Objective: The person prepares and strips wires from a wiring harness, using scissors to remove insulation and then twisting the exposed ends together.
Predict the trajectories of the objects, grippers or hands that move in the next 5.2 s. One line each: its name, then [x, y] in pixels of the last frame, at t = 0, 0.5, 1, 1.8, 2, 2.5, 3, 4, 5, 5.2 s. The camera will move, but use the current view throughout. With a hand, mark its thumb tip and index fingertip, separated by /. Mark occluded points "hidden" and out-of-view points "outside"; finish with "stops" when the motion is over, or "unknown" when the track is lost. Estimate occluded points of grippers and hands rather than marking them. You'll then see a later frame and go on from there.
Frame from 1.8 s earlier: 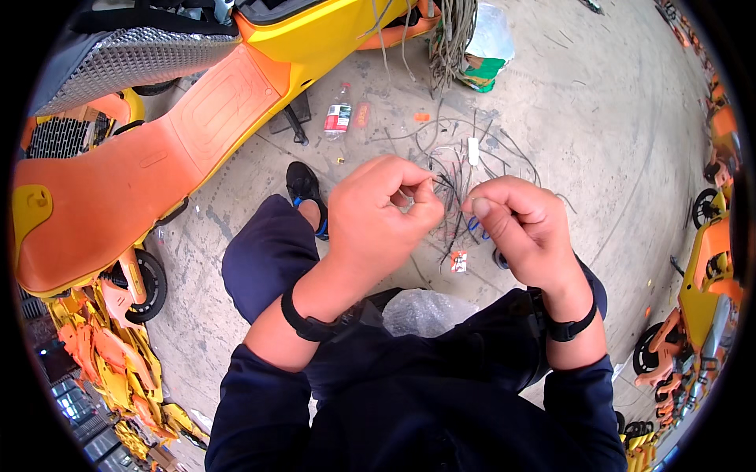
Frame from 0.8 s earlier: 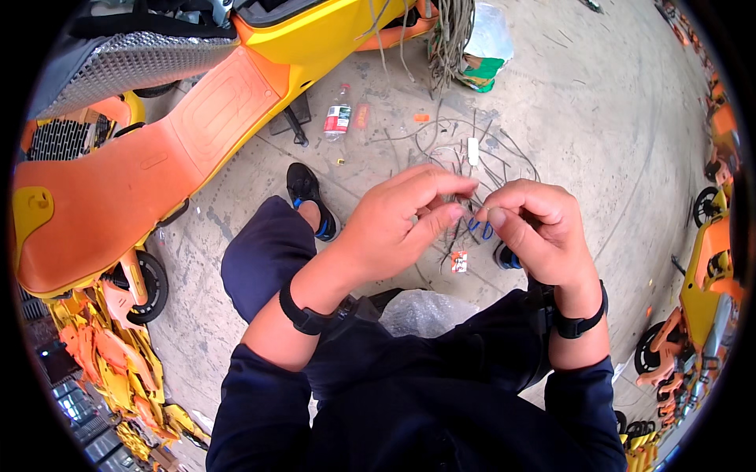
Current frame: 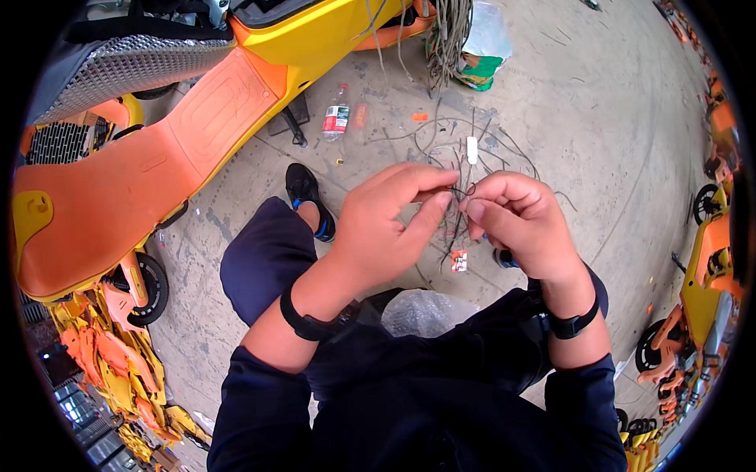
thin wire with black connector: [463, 195] [457, 193] [445, 196] [466, 199] [468, 203] [471, 202] [466, 209] stops
left hand: [447, 204]/[449, 185] [452, 199]/[454, 186] [436, 183]/[437, 191] [374, 133]/[392, 148] [412, 161]/[418, 180] [457, 213]/[469, 192] [443, 209]/[460, 196] [448, 206]/[454, 192] [450, 208]/[448, 201] [452, 203]/[444, 197]
right hand: [474, 204]/[466, 202] [459, 209]/[455, 203] [458, 210]/[451, 206] [481, 219]/[472, 215] [486, 219]/[475, 213] [490, 211]/[484, 207] [476, 222]/[464, 231] [472, 220]/[470, 209] [478, 225]/[468, 212] [484, 220]/[475, 210]

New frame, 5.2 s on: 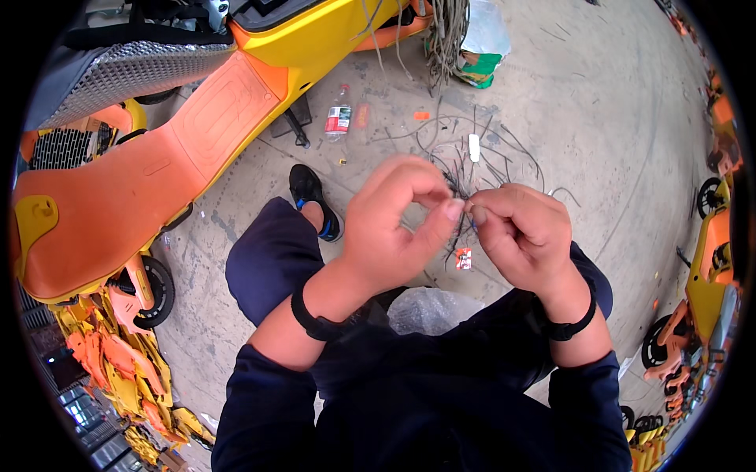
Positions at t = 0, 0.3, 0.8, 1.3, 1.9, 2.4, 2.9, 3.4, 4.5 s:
thin wire with black connector: [465, 204] [465, 212] [455, 223] [455, 217] [513, 192] [495, 206] [473, 205] [465, 208] [467, 196]
left hand: [451, 199]/[443, 193] [463, 220]/[446, 221] [446, 213]/[435, 238] [425, 196]/[425, 230] [431, 177]/[441, 180] [453, 197]/[461, 176] [461, 213]/[457, 207] [456, 203]/[450, 196] [455, 204]/[458, 185]
right hand: [484, 215]/[475, 205] [480, 222]/[473, 223] [470, 228]/[460, 238] [477, 224]/[467, 231] [534, 197]/[518, 208] [515, 203]/[500, 223] [485, 205]/[483, 199] [476, 223]/[468, 227] [478, 210]/[469, 203]

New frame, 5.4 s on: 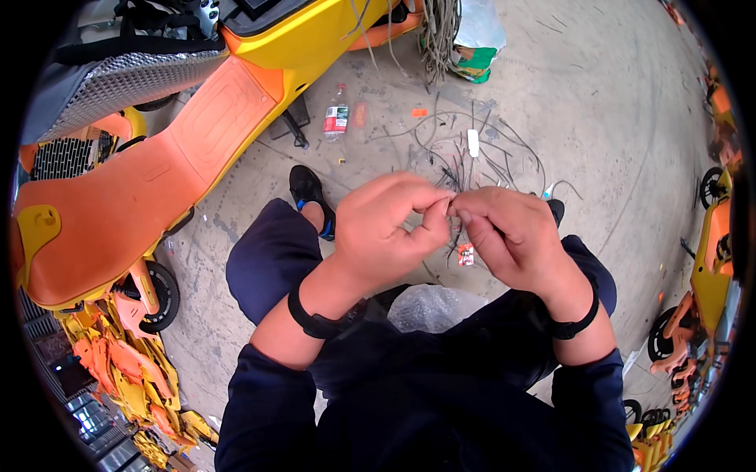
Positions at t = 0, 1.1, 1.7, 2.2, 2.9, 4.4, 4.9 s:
left hand: [437, 202]/[442, 190] [448, 203]/[449, 193] [449, 203]/[450, 194] [452, 199]/[456, 185] [441, 203]/[437, 198] stops

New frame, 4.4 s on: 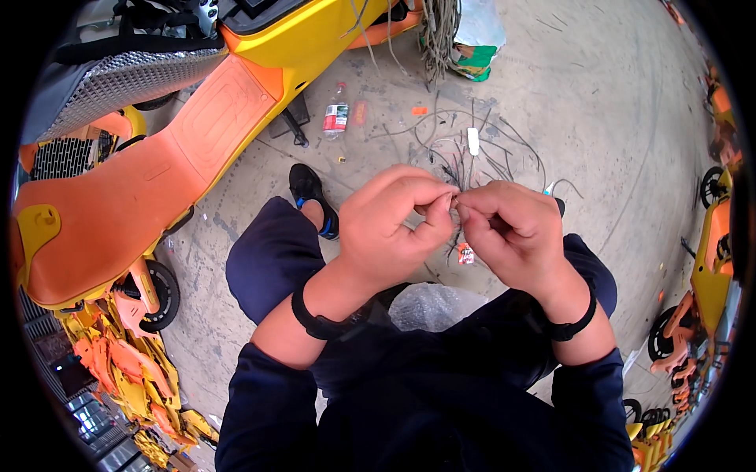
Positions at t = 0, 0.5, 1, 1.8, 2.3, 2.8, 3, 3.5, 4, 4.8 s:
thin wire with black connector: [456, 197] [458, 194] [450, 195] [453, 188] [454, 183] [469, 199] [483, 196] [495, 207] [495, 207] [474, 217]
left hand: [444, 199]/[446, 188] [447, 199]/[451, 186] [435, 194]/[433, 189] [413, 178]/[408, 171] [395, 166]/[400, 165] [425, 196]/[429, 200] [430, 186]/[431, 185] [470, 228]/[480, 204] [473, 220]/[478, 174] [450, 239]/[455, 239]
right hand: [469, 219]/[467, 208] [469, 212]/[468, 197] [470, 217]/[466, 206] [481, 209]/[469, 208] [487, 204]/[474, 202] [491, 206]/[480, 207] [495, 201]/[486, 203] [513, 197]/[505, 206] [516, 199]/[508, 205] [488, 215]/[480, 206]

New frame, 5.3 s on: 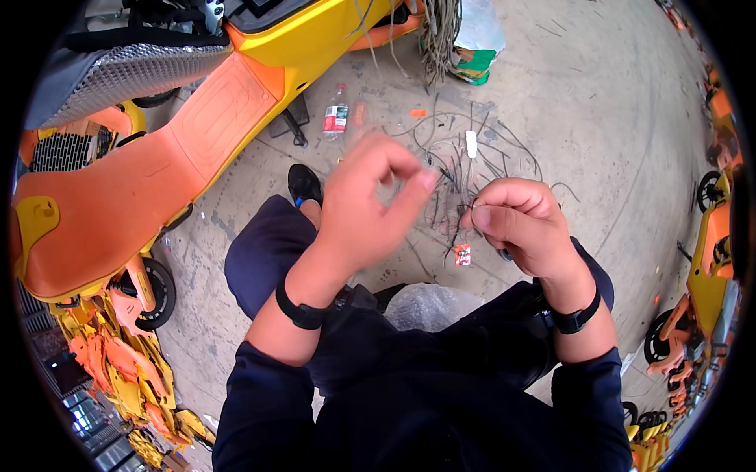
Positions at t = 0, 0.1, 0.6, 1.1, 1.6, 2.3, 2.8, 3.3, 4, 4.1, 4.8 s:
thin wire with black connector: [468, 208] [468, 199] [458, 208] [461, 209] [463, 200] [493, 199] [473, 209] [467, 205] [471, 197] [470, 197] [465, 217]
left hand: [430, 184]/[417, 166] [450, 211]/[431, 194] [454, 211]/[445, 205] [448, 203]/[444, 216] [428, 186]/[448, 223] [422, 198]/[435, 215] [452, 213]/[465, 185] [450, 209]/[459, 195] [466, 208]/[452, 214] [466, 208]/[448, 217] [441, 207]/[425, 236]
right hand: [478, 219]/[468, 220] [476, 214]/[465, 211] [464, 223]/[457, 220] [482, 218]/[466, 223] [498, 209]/[481, 216] [514, 205]/[497, 210] [501, 215]/[489, 219] [479, 211]/[476, 217] [479, 202]/[478, 201] [478, 204]/[477, 205] [483, 203]/[506, 230]

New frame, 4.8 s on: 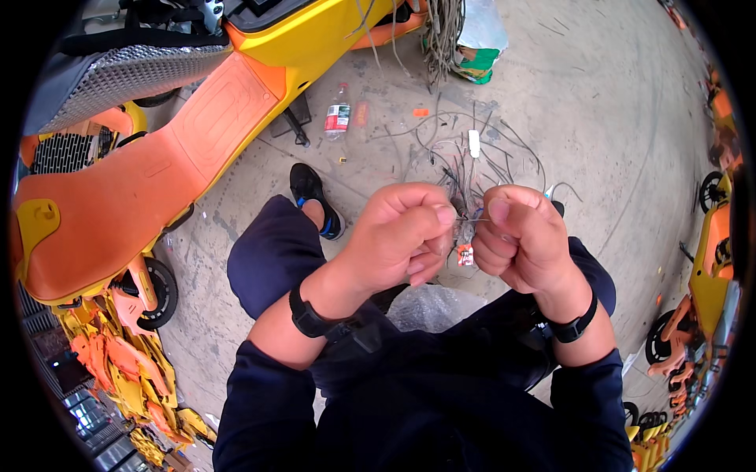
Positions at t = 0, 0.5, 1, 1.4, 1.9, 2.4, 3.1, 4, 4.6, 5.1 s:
thin wire with black connector: [471, 219] [466, 217] [464, 213] [570, 163] [551, 156] [460, 158] [414, 124] [445, 145] [414, 135] [421, 119]
left hand: [447, 209]/[431, 238] [429, 199]/[410, 235] [408, 200]/[418, 218] [336, 156]/[348, 177] [440, 206]/[437, 142] [428, 178]/[440, 163] [200, 124]/[217, 104] [434, 153]/[458, 152] [417, 132]/[425, 123] [397, 123]/[402, 111]
right hand: [489, 205]/[512, 233] [495, 209]/[522, 238] [507, 207]/[533, 236] [591, 158]/[593, 197] [583, 170]/[582, 216] [514, 188]/[507, 211] [580, 173]/[576, 184] [487, 117]/[454, 114] [415, 205]/[401, 220] [475, 172]/[478, 185]

